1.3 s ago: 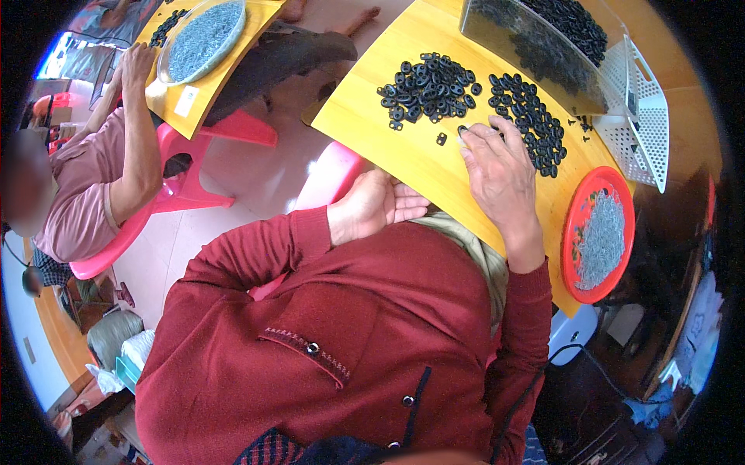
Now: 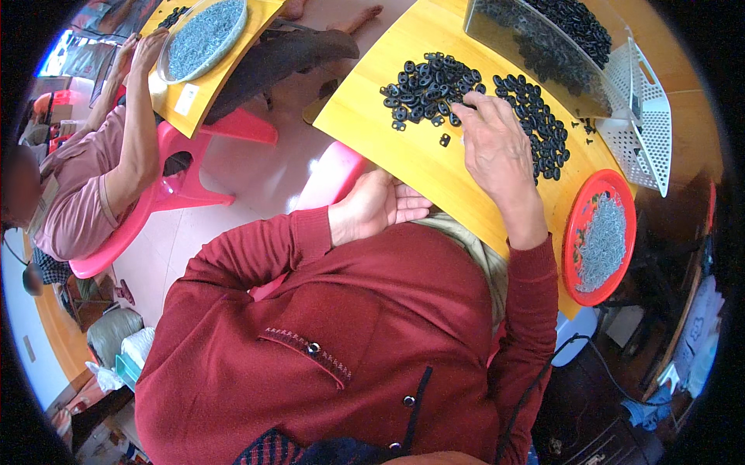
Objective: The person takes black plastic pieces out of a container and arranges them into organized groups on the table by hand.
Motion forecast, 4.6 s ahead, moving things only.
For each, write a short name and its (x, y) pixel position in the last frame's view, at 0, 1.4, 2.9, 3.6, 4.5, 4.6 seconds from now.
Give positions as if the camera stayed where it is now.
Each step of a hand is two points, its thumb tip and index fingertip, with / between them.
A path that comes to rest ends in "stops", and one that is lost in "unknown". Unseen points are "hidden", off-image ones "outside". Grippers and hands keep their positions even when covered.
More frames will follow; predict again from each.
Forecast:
right hand: (471, 127)/(459, 106) (487, 145)/(475, 130) (478, 149)/(480, 129) (488, 143)/(486, 130) (482, 114)/(481, 109) (484, 114)/(482, 111)

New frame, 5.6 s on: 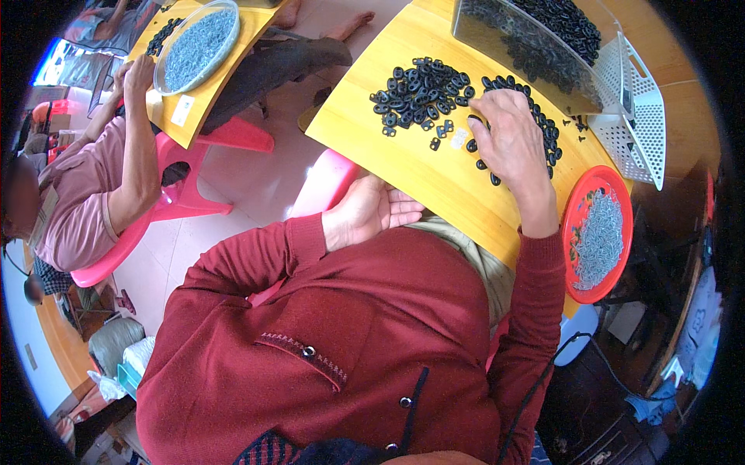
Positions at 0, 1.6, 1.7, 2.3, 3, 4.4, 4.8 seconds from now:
right hand: (478, 119)/(476, 103) (473, 118)/(462, 105) (472, 119)/(459, 105) (486, 129)/(466, 112) (487, 129)/(463, 105) (463, 163)/(432, 145) (437, 150)/(405, 129)

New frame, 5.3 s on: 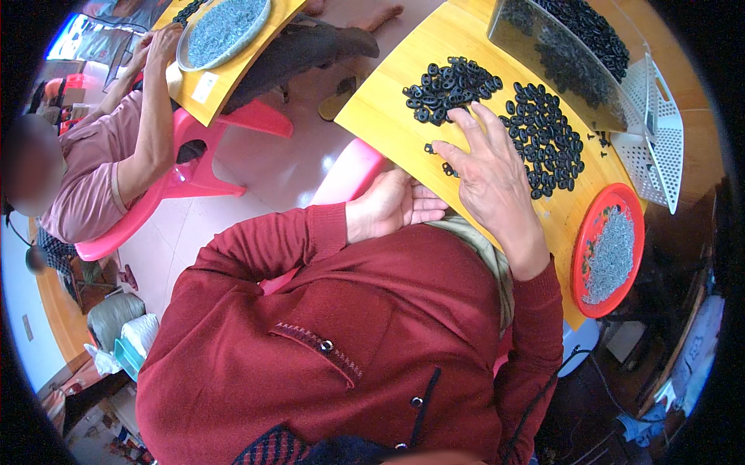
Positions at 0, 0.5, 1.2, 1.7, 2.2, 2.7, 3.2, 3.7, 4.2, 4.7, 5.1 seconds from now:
right hand: (461, 161)/(442, 142) (469, 138)/(441, 112) (462, 144)/(436, 127) (448, 134)/(439, 117) (436, 131)/(439, 118) (431, 133)/(434, 115) (428, 132)/(432, 114) (482, 114)/(484, 108) (463, 141)/(464, 121) (435, 145)/(433, 125) (427, 136)/(425, 114)

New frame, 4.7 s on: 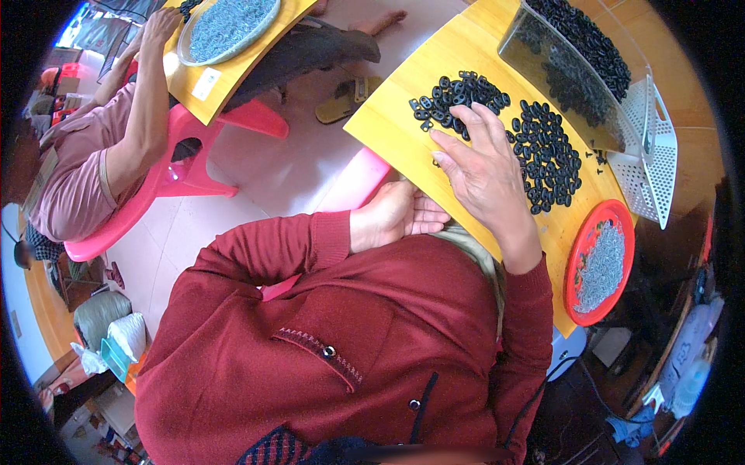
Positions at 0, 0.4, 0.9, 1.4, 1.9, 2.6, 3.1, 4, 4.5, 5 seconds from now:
black rectangular plastic piece: (414, 103) (414, 103) (414, 103) (414, 103) (414, 103) (417, 150) (426, 156) hidden hidden hidden
right hand: (440, 157)/(439, 136) (433, 147)/(432, 126) (433, 137)/(435, 117) (417, 126)/(424, 103) (396, 133)/(395, 107) (430, 174)/(424, 151) (433, 160)/(436, 138) (434, 107)/(433, 93) (429, 104)/(428, 94) (417, 98)/(414, 85)

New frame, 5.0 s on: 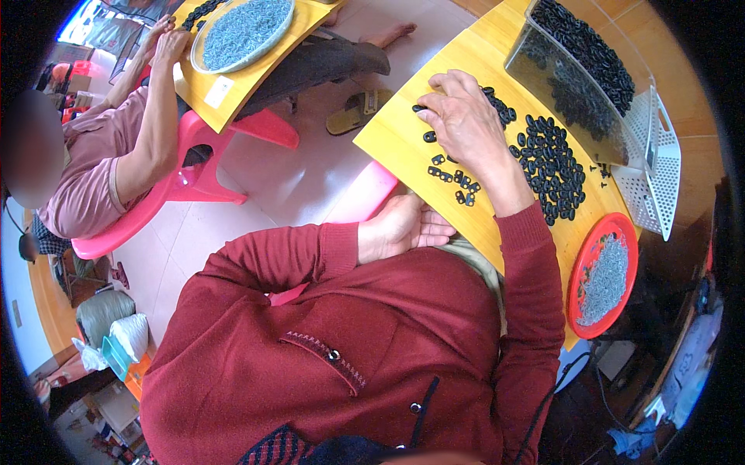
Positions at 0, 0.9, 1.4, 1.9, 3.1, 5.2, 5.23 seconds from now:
small bunch of black rectangular plastic pieces: (453, 179) (453, 179) (453, 179) (453, 179) (453, 179) (471, 209) (471, 210)
right hand: (426, 113)/(424, 100) (453, 124)/(452, 111) (447, 130)/(443, 117) (450, 143)/(447, 126) (473, 187)/(475, 169) (460, 230)/(468, 203) (459, 229)/(467, 202)

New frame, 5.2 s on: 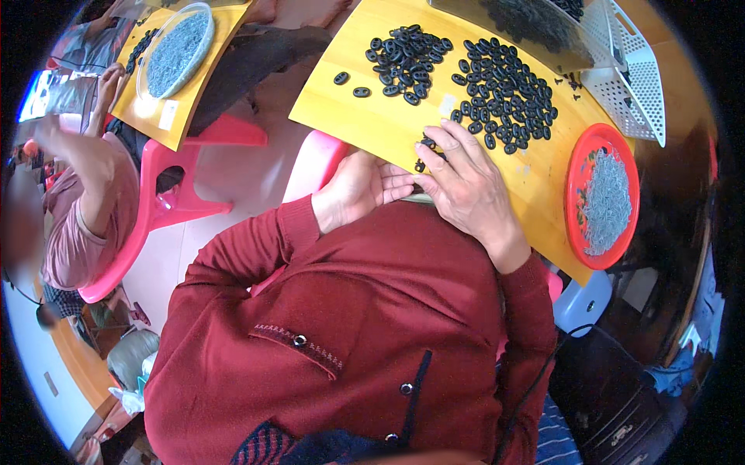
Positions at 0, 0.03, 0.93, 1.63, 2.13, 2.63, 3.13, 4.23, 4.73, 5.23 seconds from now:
small bunch of black rectangular plastic pieces: (426, 151) (427, 152) hidden (468, 165) stops
right hand: (425, 177)/(424, 147) (424, 176)/(423, 146) (453, 175)/(453, 158) (454, 167)/(458, 143) (473, 155)/(471, 134) (496, 144)/(485, 124) (462, 127)/(446, 113) (450, 94)/(431, 73) (451, 88)/(433, 70) (451, 94)/(441, 79)

